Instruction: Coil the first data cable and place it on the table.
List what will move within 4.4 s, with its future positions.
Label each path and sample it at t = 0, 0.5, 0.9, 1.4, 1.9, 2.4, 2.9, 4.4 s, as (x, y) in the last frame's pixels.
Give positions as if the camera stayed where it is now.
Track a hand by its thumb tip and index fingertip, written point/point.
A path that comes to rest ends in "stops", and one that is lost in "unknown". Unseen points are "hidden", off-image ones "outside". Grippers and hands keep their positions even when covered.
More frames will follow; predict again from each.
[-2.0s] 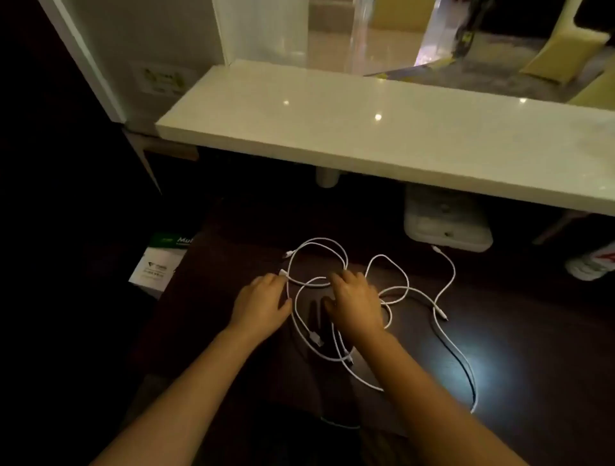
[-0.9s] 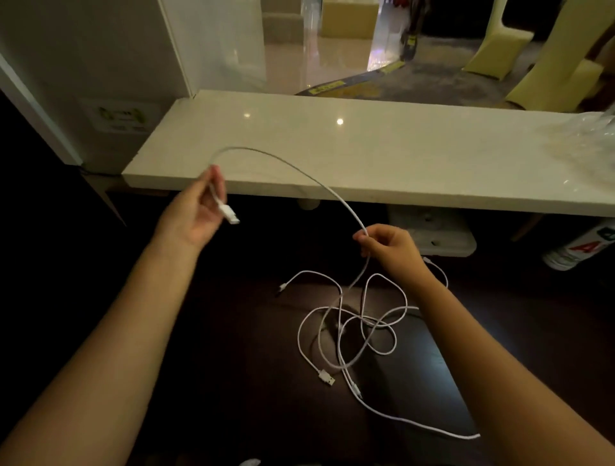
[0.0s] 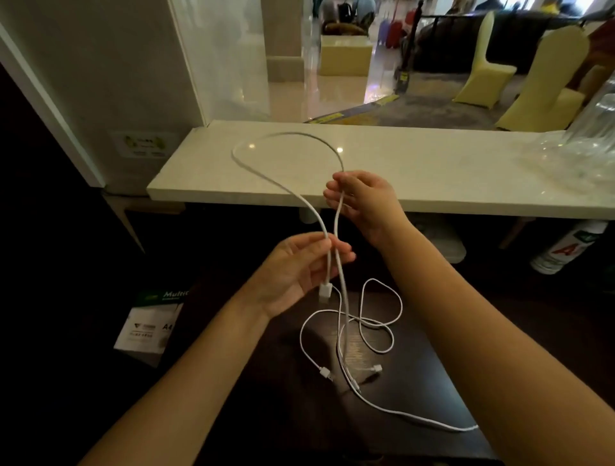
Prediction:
white data cable: (337, 216) (291, 265) (304, 253) (285, 287) (304, 275) (300, 255) (299, 252) (307, 229)
left hand: (331, 243)/(346, 245) (268, 222)/(278, 216) (271, 250)/(283, 247) (294, 268)/(313, 280) (296, 289)/(307, 295) (289, 268)/(303, 272) (290, 264)/(302, 267) (269, 270)/(280, 265)
right hand: (339, 174)/(332, 176) (297, 345)/(289, 326) (319, 295)/(311, 309) (311, 249)/(308, 251) (341, 251)/(322, 249) (325, 251)/(316, 261) (360, 257)/(345, 238) (387, 211)/(383, 216)

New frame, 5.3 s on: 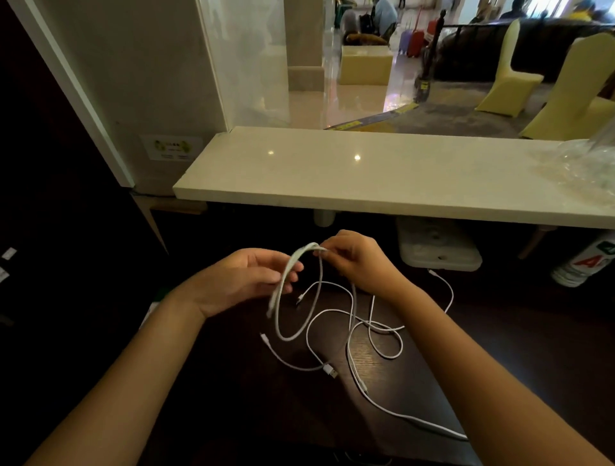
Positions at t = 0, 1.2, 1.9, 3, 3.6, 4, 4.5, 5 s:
white data cable: (306, 250) (329, 263) (335, 263) (324, 256) (291, 220) (275, 274) (314, 327) (325, 294)
left hand: (288, 272)/(302, 266) (332, 292)/(335, 284) (326, 268)/(350, 267) (305, 290)/(319, 295) (265, 245)/(281, 246) (276, 253)/(289, 255) (306, 274)/(310, 282) (300, 266)/(320, 272)
right hand: (318, 252)/(315, 253) (326, 256)/(344, 253) (337, 250)/(360, 248) (364, 210)/(367, 212) (371, 211)/(373, 222) (313, 297)/(293, 290) (301, 272)/(287, 247) (316, 247)/(307, 252)

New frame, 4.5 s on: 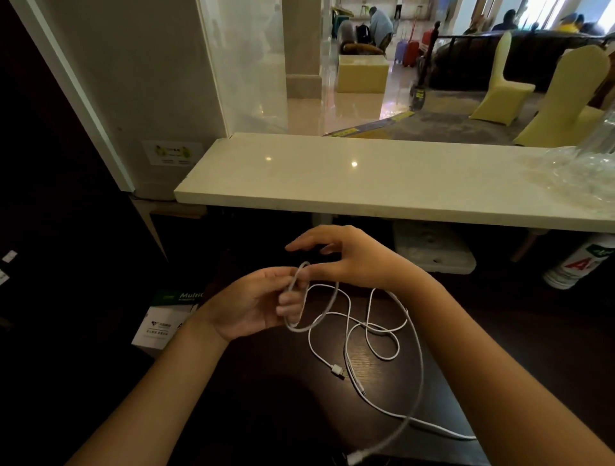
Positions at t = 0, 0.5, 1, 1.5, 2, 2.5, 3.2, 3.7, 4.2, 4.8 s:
white data cable: (312, 325) (323, 293) (313, 275) (280, 243) (303, 298) (318, 297) (319, 291) (316, 284) (307, 288) (317, 280)
left hand: (304, 273)/(309, 281) (298, 265)/(318, 271) (290, 262)/(299, 262) (249, 229)/(259, 224) (295, 272)/(310, 274) (300, 272)/(312, 279) (301, 267)/(306, 281) (291, 261)/(300, 269) (297, 259)/(306, 272) (293, 261)/(309, 264)
right hand: (299, 272)/(286, 247) (314, 248)/(305, 253) (329, 249)/(318, 258) (327, 301)/(321, 307) (298, 287)/(299, 268) (315, 268)/(305, 267) (332, 254)/(321, 260) (321, 243)/(316, 258) (317, 284)/(318, 267) (341, 252)/(330, 245)

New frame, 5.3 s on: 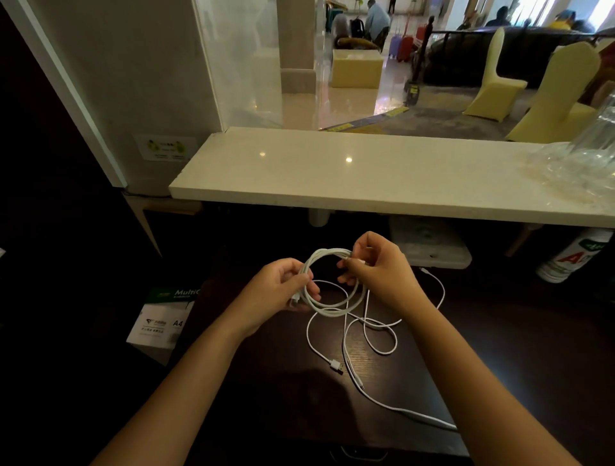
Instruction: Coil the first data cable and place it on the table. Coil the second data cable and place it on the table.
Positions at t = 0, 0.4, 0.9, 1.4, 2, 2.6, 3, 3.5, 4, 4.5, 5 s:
white data cable: (332, 282) (334, 280) (371, 303) (495, 330) (529, 342) (516, 345) (516, 345) (532, 342) stops
white data cable: (444, 423) (444, 423) (444, 423) (444, 423) (444, 423) (444, 423) (444, 423) (444, 423) (403, 418) (392, 271) (341, 270)
left hand: (310, 274)/(315, 277) (309, 273)/(319, 266) (344, 297)/(346, 286) (465, 312)/(475, 301) (504, 328)/(498, 322) (501, 336)/(493, 321) (502, 335)/(492, 319) (451, 340)/(440, 319) (398, 446)/(398, 427) (369, 266)/(382, 271) (303, 255)/(299, 240)
right hand: (346, 259)/(352, 257) (362, 265)/(350, 256) (395, 292)/(388, 287) (521, 334)/(515, 325) (548, 345)/(550, 341) (533, 342)/(529, 340) (531, 343)/(530, 339) (481, 353)/(480, 329) (438, 440)/(440, 431) (444, 292)/(441, 293) (421, 268)/(417, 274)

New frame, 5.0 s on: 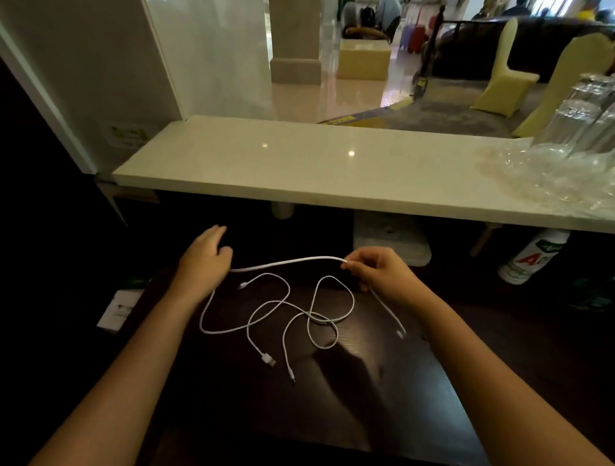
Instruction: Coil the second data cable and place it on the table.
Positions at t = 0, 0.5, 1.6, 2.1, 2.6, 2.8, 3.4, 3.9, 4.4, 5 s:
white data cable: (279, 263) (272, 209) (289, 267) (306, 298) (300, 292) (299, 293) (299, 277) (235, 244) (233, 300) (211, 264)
left hand: (227, 247)/(230, 231) (246, 216)/(265, 213) (273, 284)/(289, 272) (293, 282)/(295, 272) (280, 270)/(288, 272) (280, 271)/(290, 274) (266, 278)/(282, 272) (197, 226)/(210, 225) (209, 287)/(217, 291) (188, 259)/(200, 251)
right hand: (345, 263)/(341, 270) (336, 267)/(331, 267) (295, 251)/(297, 255) (301, 277)/(300, 280) (299, 272)/(294, 275) (304, 272)/(296, 278) (307, 252)/(291, 259) (262, 321)/(262, 330) (281, 238)/(284, 251) (205, 293)/(215, 298)

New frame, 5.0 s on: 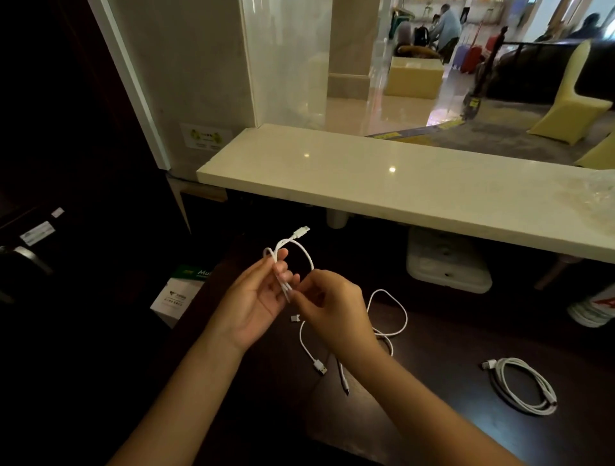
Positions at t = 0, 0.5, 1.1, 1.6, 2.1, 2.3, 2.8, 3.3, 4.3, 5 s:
white data cable: (286, 264) (307, 294) (315, 283) (299, 261) (289, 287) (300, 299) (286, 276) (297, 277) (295, 267) (302, 283)
left hand: (276, 256)/(287, 251) (283, 270)/(295, 270) (299, 262)/(313, 265) (279, 256)/(285, 252) (265, 264)/(274, 267) (282, 282)/(291, 287) (286, 271)/(298, 266) (281, 261)/(281, 263) (266, 254)/(268, 263) (271, 266)/(273, 276)
right hand: (289, 291)/(298, 296) (322, 274)/(312, 270) (335, 261)/(330, 257) (321, 289)/(302, 310) (362, 285)/(367, 293) (352, 265)/(371, 274) (290, 286)/(286, 293) (316, 271)/(303, 273) (317, 289)/(297, 302) (350, 268)/(355, 259)

